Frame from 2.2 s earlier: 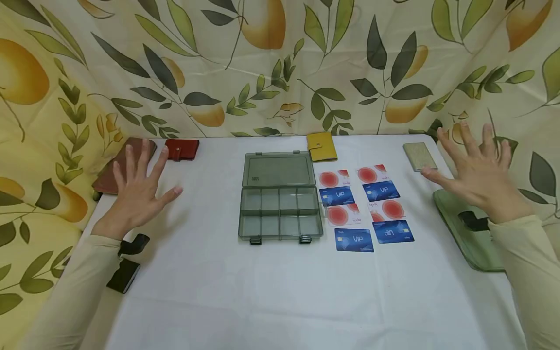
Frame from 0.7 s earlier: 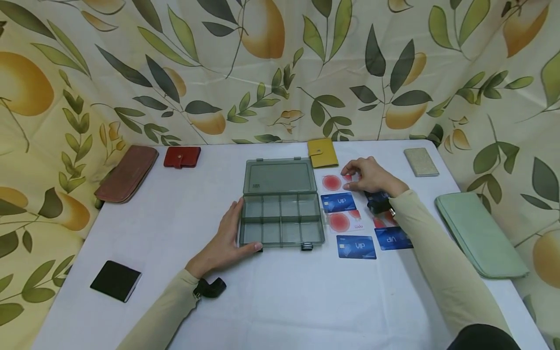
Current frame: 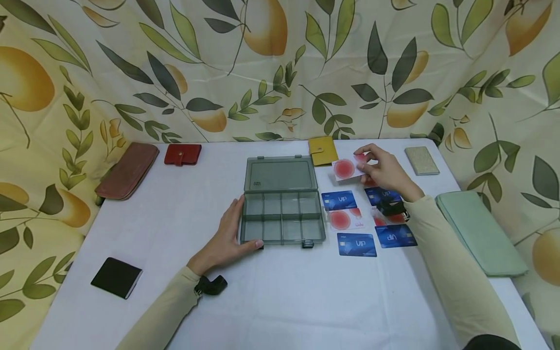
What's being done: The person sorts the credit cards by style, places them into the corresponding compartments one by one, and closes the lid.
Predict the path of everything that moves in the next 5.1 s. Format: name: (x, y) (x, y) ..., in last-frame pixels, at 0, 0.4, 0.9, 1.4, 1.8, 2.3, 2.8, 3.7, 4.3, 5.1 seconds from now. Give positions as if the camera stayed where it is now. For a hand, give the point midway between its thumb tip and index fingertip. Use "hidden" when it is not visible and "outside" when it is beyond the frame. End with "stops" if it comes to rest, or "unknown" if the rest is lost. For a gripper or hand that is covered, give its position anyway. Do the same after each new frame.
red and white card: (349, 168) (344, 163) (305, 191) (304, 189) (337, 171) (339, 176) stops
blue VIP card: (339, 200) (339, 200) (339, 200) (339, 200) (339, 200) (339, 200) (339, 199) (302, 196) (263, 222) (264, 231)
right hand: (365, 160) (363, 163) (327, 192) (325, 189) (354, 171) (356, 181) (356, 196) (323, 195) (284, 223) (368, 190)

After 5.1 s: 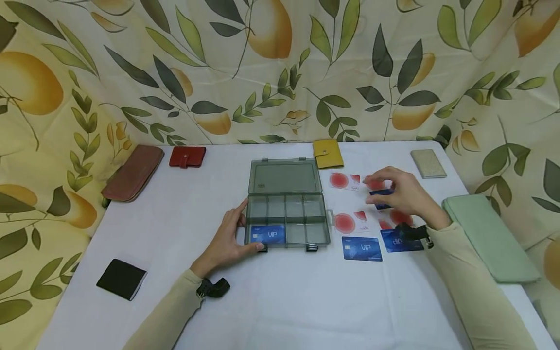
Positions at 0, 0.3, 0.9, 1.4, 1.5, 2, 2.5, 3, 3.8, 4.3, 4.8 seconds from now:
blue VIP card: (382, 198) (382, 198) (394, 195) (376, 179) (362, 184) (300, 212) (271, 227) (267, 234) stops
blue VIP card: (361, 249) (361, 249) (361, 249) (361, 249) (361, 249) (361, 249) (361, 249) (361, 249) (362, 249) (361, 223) (300, 213)
right hand: (374, 193) (401, 193) (409, 191) (393, 181) (380, 186) (319, 213) (288, 228) (307, 221) (383, 248) (379, 219) (322, 216)

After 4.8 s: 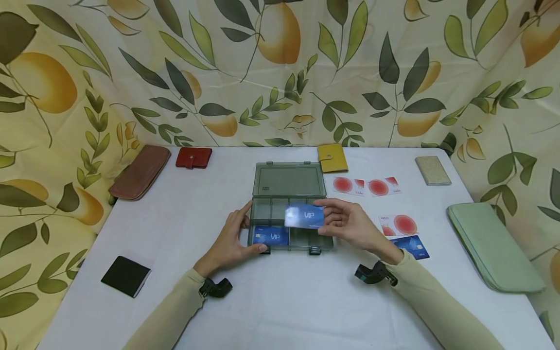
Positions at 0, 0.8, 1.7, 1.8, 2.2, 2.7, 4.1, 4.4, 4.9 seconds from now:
blue VIP card: (304, 216) (270, 237) (270, 237) (270, 237) (270, 237) (270, 237) hidden hidden hidden
blue VIP card: (412, 247) (412, 247) (408, 248) (408, 248) (411, 249) (401, 222) (270, 231) (270, 237) (270, 237)
right hand: (326, 219) (331, 223) (424, 245) (423, 246) (425, 247) (420, 217) (286, 230) (293, 227) (358, 185)

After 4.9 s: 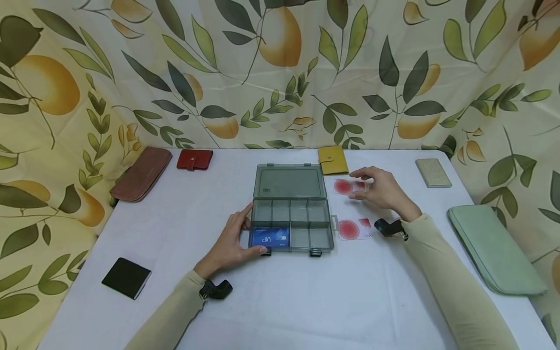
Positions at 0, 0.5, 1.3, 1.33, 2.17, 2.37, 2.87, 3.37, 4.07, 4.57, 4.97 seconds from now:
red and white card: (349, 187) (350, 186) (323, 229) (322, 230) (309, 239) (309, 239) (309, 239) (309, 239) hidden hidden hidden
red and white card: (384, 188) (384, 188) (384, 188) (384, 188) (384, 188) (384, 189) (388, 190) (342, 211) (312, 234) (310, 240) (310, 240)
right hand: (359, 187) (368, 191) (343, 228) (342, 230) (389, 186) (396, 187) (399, 189) (356, 213) (326, 238) (352, 215) (373, 222)

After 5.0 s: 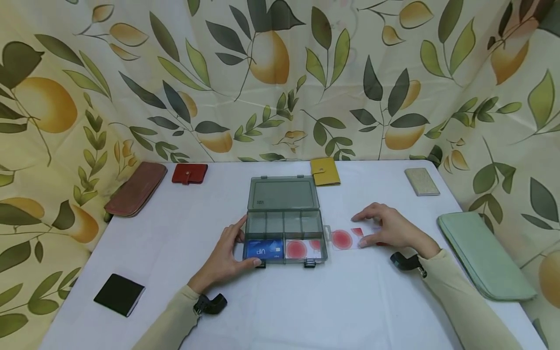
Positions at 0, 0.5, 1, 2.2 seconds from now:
red and white card: (347, 238) (350, 229) (339, 215) (303, 248)
right hand: (365, 230) (367, 226) (357, 215) unknown

